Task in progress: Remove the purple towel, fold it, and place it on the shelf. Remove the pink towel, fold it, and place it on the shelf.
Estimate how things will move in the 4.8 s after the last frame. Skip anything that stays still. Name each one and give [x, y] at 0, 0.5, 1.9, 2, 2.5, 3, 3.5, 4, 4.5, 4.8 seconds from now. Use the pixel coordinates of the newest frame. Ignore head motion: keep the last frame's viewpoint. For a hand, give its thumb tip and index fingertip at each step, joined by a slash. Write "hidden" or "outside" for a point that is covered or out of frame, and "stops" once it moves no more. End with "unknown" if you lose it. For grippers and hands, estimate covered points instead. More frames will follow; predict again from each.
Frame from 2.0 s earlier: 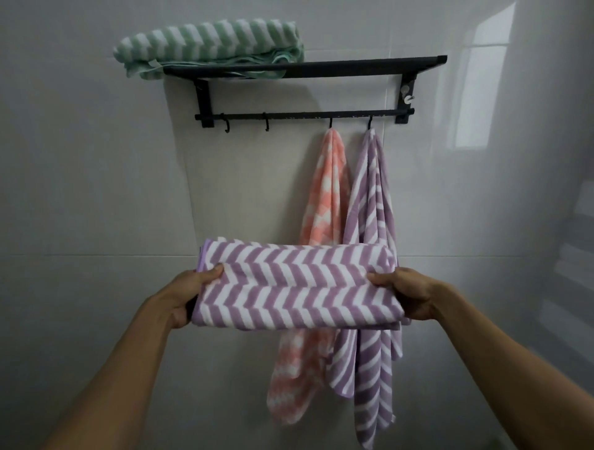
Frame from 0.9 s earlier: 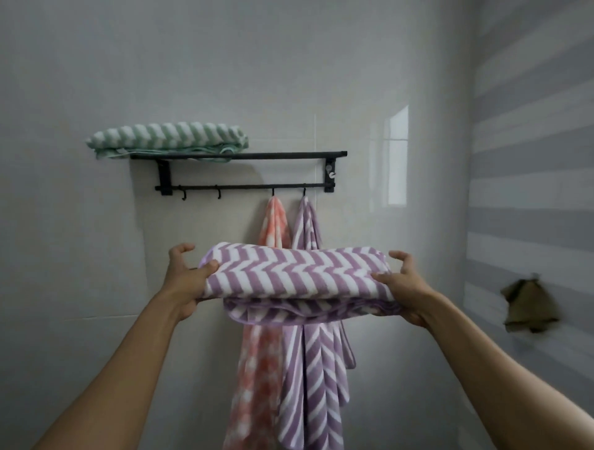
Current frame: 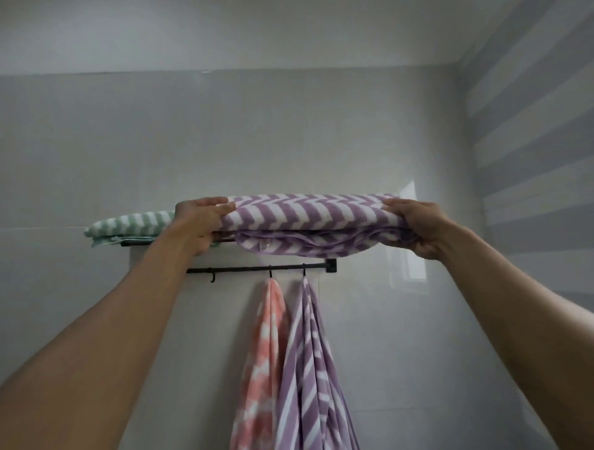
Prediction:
folded purple chevron towel: [314, 223] [301, 202] [299, 217] [299, 217] [298, 218] [297, 219] [301, 218] stops
pink diamond-patterned towel: [262, 380] [262, 380] [262, 380] [262, 380] [262, 380] [262, 380] [262, 380] [262, 380] [240, 336] [237, 331]
left hand: [238, 205]/[234, 202] [242, 190]/[241, 189] [269, 193]/[258, 201] [274, 195]/[259, 211] [262, 201]/[245, 211] [262, 211]/[253, 207] [260, 289]/[260, 296] [255, 323]/[253, 321] [269, 295]/[269, 296] [267, 288]/[267, 291]
right hand: [379, 208]/[377, 203] [352, 197]/[348, 194] [321, 196]/[326, 204] [320, 200]/[325, 212] [319, 212]/[320, 212] [301, 223]/[303, 223] [296, 295]/[292, 286] [287, 321]/[284, 320] [273, 292]/[274, 289] [280, 291]/[276, 287]

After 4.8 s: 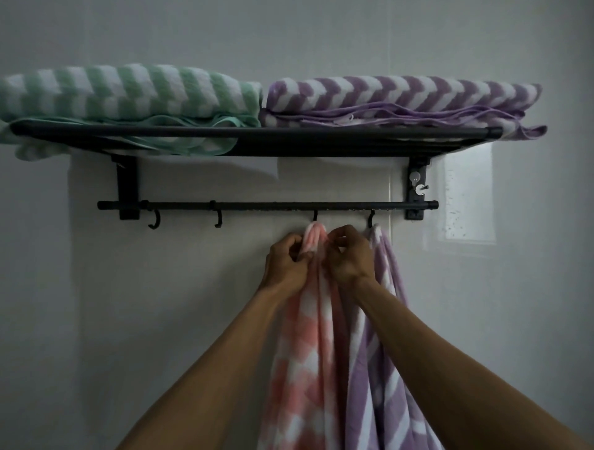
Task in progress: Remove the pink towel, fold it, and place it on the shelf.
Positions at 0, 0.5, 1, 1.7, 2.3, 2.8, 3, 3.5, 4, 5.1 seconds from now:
pink diamond-patterned towel: [306, 348] [308, 345] [306, 396] hidden hidden hidden hidden hidden hidden hidden
left hand: [315, 244]/[314, 249] [319, 232]/[319, 232] [281, 250]/[287, 244] outside outside unknown
right hand: [333, 249]/[329, 243] [328, 239]/[322, 231] [320, 312]/[307, 298] [340, 365]/[330, 368] outside outside outside outside outside outside

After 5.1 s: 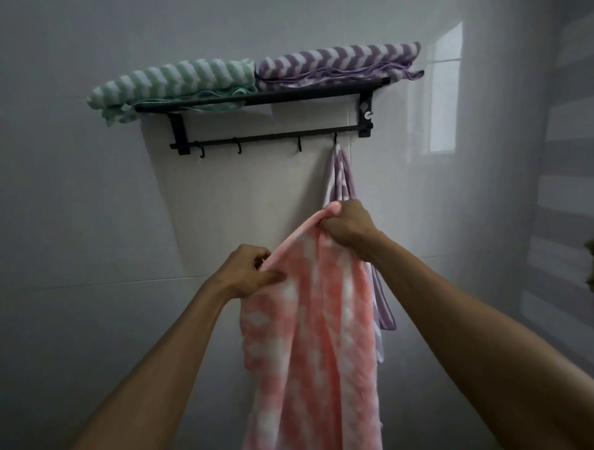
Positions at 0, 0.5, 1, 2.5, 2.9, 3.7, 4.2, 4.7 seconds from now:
pink diamond-patterned towel: [314, 339] [300, 350] [320, 323] [309, 346] [311, 347] [289, 347] [290, 339] [293, 330]
left hand: [285, 279]/[272, 276] [298, 242]/[291, 243] [250, 274]/[240, 284] [277, 250]/[265, 242] [271, 259]/[265, 242] [212, 250]/[217, 223] [196, 247]/[213, 231] [192, 235]/[201, 217]
right hand: [328, 221]/[326, 224] [294, 256]/[295, 256] [343, 217]/[342, 219] [278, 249]/[289, 256] [268, 248]/[279, 252] [343, 328]/[369, 309] [363, 262]/[367, 222] [358, 253]/[373, 237]

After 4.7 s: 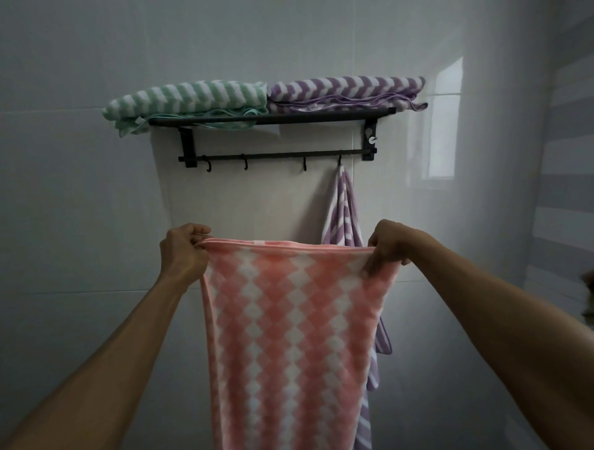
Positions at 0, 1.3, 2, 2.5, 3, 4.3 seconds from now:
pink diamond-patterned towel: [292, 351] [292, 341] [292, 347] [300, 359] [295, 376] [283, 389]
left hand: [196, 248]/[207, 231] [198, 225]/[211, 232] [200, 245]/[201, 252] [221, 296]/[222, 310] [207, 306]/[209, 312] [202, 259]/[206, 263]
right hand: [360, 276]/[376, 260] [372, 211]/[373, 218] [350, 249]/[351, 259] [364, 277]/[365, 288] [352, 295]/[354, 299] [345, 295]/[344, 298]

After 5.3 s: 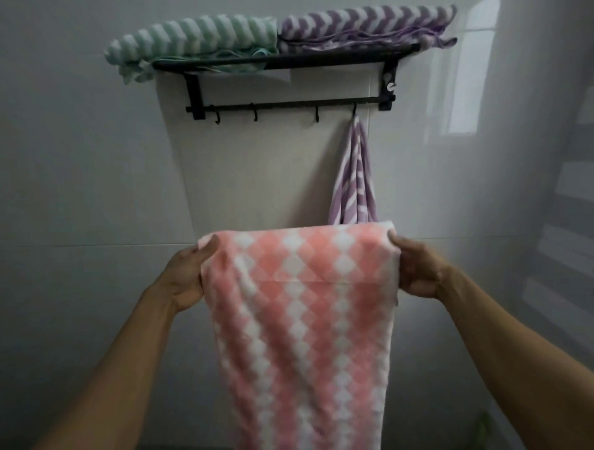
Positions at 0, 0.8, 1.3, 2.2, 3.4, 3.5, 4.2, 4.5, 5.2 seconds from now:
pink diamond-patterned towel: [304, 339] [301, 347] [298, 329] [300, 353] [300, 336] [298, 328] [298, 352] [291, 327] [288, 328]
left hand: [222, 247]/[232, 251] [223, 232]/[197, 229] [214, 224]/[200, 221] [221, 237]/[217, 234] [223, 267]/[225, 271] [224, 253]/[225, 260] [221, 268]/[224, 275] [217, 260]/[207, 264] [211, 252]/[198, 239]
right hand: [379, 241]/[363, 257] [369, 234]/[373, 239] [369, 217]/[375, 217] [376, 240]/[376, 233] [361, 267]/[368, 276] [363, 251]/[368, 264] [361, 265]/[356, 276] [357, 247]/[365, 250] [366, 237]/[366, 232]

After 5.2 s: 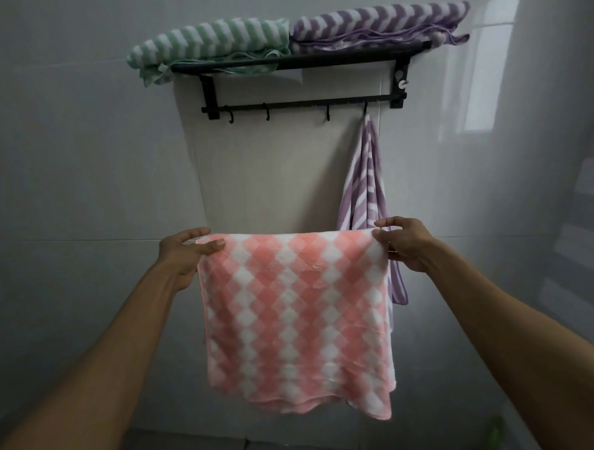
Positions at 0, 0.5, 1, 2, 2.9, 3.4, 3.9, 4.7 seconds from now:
pink diamond-patterned towel: [297, 320] [292, 308] [302, 317] [303, 310] [294, 238] [286, 249] [290, 272] [293, 270]
left hand: [224, 246]/[212, 233] [227, 263]/[212, 232] [235, 278]/[224, 240] [234, 274]/[237, 283] [187, 185]/[192, 178] unknown
right hand: [374, 234]/[375, 229] [373, 252]/[371, 232] [380, 260]/[374, 235] [373, 261]/[356, 276] [384, 205]/[384, 193] [375, 220]/[365, 218] [371, 252]/[365, 256] [355, 274]/[350, 268]

